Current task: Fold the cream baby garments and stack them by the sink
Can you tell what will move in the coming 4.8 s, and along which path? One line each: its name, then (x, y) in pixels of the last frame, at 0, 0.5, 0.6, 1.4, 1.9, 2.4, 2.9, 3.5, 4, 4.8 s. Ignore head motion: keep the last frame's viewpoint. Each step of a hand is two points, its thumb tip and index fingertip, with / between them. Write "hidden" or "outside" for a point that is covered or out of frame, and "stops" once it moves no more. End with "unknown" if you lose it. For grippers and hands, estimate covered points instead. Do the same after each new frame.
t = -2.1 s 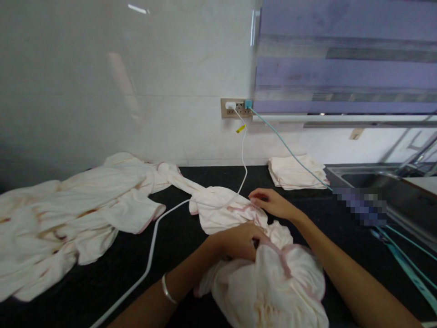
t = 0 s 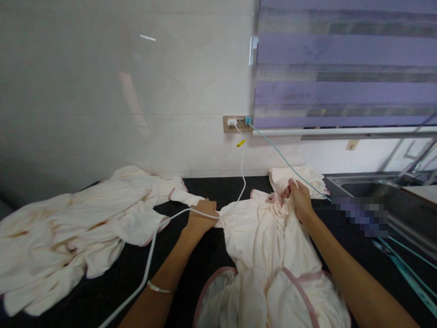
cream baby garment with pink trim: (265, 260) (263, 262) (263, 261) (261, 264) (262, 264) (260, 260) (260, 257) (261, 263) (261, 262) (250, 258)
left hand: (212, 212)/(215, 213) (241, 219)/(239, 217) (240, 218)/(232, 222) (246, 218)/(243, 202) (236, 213)/(233, 215) (215, 192)/(211, 197) (210, 192)/(207, 200) (215, 197)/(209, 197) (228, 208)/(226, 203) (228, 209)/(217, 198)
right hand: (290, 180)/(288, 189) (283, 197)/(285, 187) (276, 199)/(274, 193) (254, 221)/(252, 223) (251, 217)/(255, 214) (276, 202)/(274, 196) (278, 193)/(281, 199) (270, 209)/(269, 199) (275, 207)/(281, 208) (259, 224)/(253, 216)

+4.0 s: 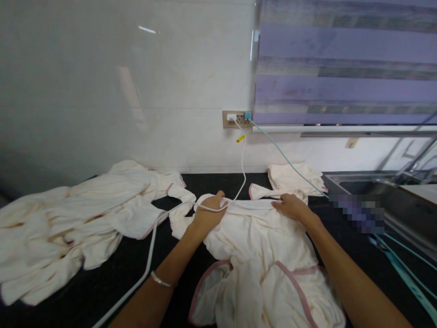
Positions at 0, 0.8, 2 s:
cream baby garment with pink trim: (258, 257) (248, 252) (245, 211)
left hand: (226, 203)/(224, 199) (227, 205)/(216, 193) (246, 214)/(251, 218)
right hand: (273, 204)/(279, 205) (257, 219)/(251, 211) unknown

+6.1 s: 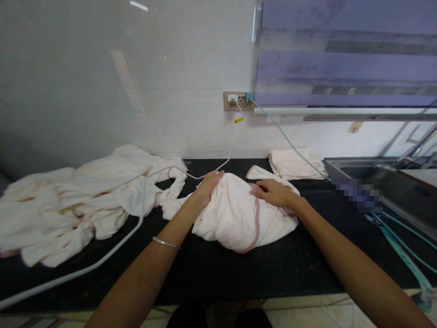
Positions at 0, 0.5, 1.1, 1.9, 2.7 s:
left hand: (228, 173)/(224, 177) (207, 172)/(198, 164) (247, 197)/(251, 190) (239, 186)/(234, 193) (217, 176)/(207, 175)
right hand: (251, 192)/(258, 195) (262, 203)/(255, 190) (259, 181)/(263, 192) (278, 189)/(272, 186) (252, 192)/(244, 178)

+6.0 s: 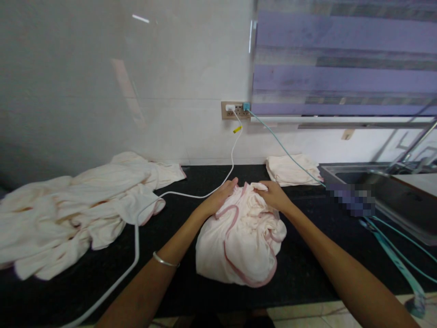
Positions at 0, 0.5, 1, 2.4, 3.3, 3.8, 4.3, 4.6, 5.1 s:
cream baby garment with pink trim: (240, 235) (249, 215) (244, 220) (240, 201) (239, 199) (238, 201) (244, 196) (247, 200) (249, 200)
right hand: (254, 191)/(257, 195) (298, 163)/(292, 162) (250, 206)/(251, 209) (250, 201)/(246, 201) (243, 212)/(236, 195) (245, 191)/(249, 207) (246, 191)/(246, 183) (246, 188)/(240, 194) (253, 182)/(245, 188)

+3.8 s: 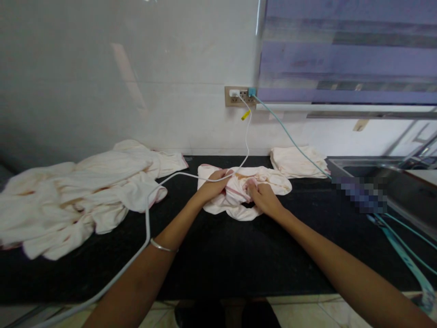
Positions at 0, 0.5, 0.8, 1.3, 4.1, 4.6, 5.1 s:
cream baby garment with pink trim: (240, 191) (246, 186) (250, 190) (251, 190) (212, 278) (218, 284) (226, 301)
left hand: (235, 171)/(233, 180) (249, 179)/(250, 169) (249, 196)/(249, 174) (239, 192)/(237, 177) (212, 199)/(219, 195) (204, 213)/(187, 215) unknown
right hand: (248, 181)/(251, 198) (248, 181)/(249, 173) (249, 178)/(243, 184) (257, 172)/(248, 178) (249, 211)/(243, 188) (259, 265)/(255, 248) (304, 311)/(273, 295)

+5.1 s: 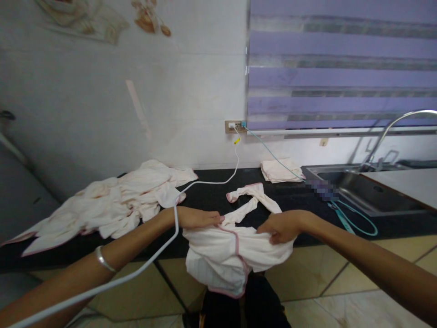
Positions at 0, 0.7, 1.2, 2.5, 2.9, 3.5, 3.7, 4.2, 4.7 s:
cream baby garment with pink trim: (234, 246) (238, 230) (238, 228) (258, 272) (245, 252) (244, 237) (245, 236) (244, 234) (244, 232)
right hand: (275, 245)/(260, 241) (276, 192)/(279, 193) (280, 195)/(290, 199) (339, 182)/(324, 185) (285, 181)/(285, 184) (271, 169)/(273, 169) (269, 174)/(270, 175) (257, 188)/(259, 183) (251, 189)/(253, 189)

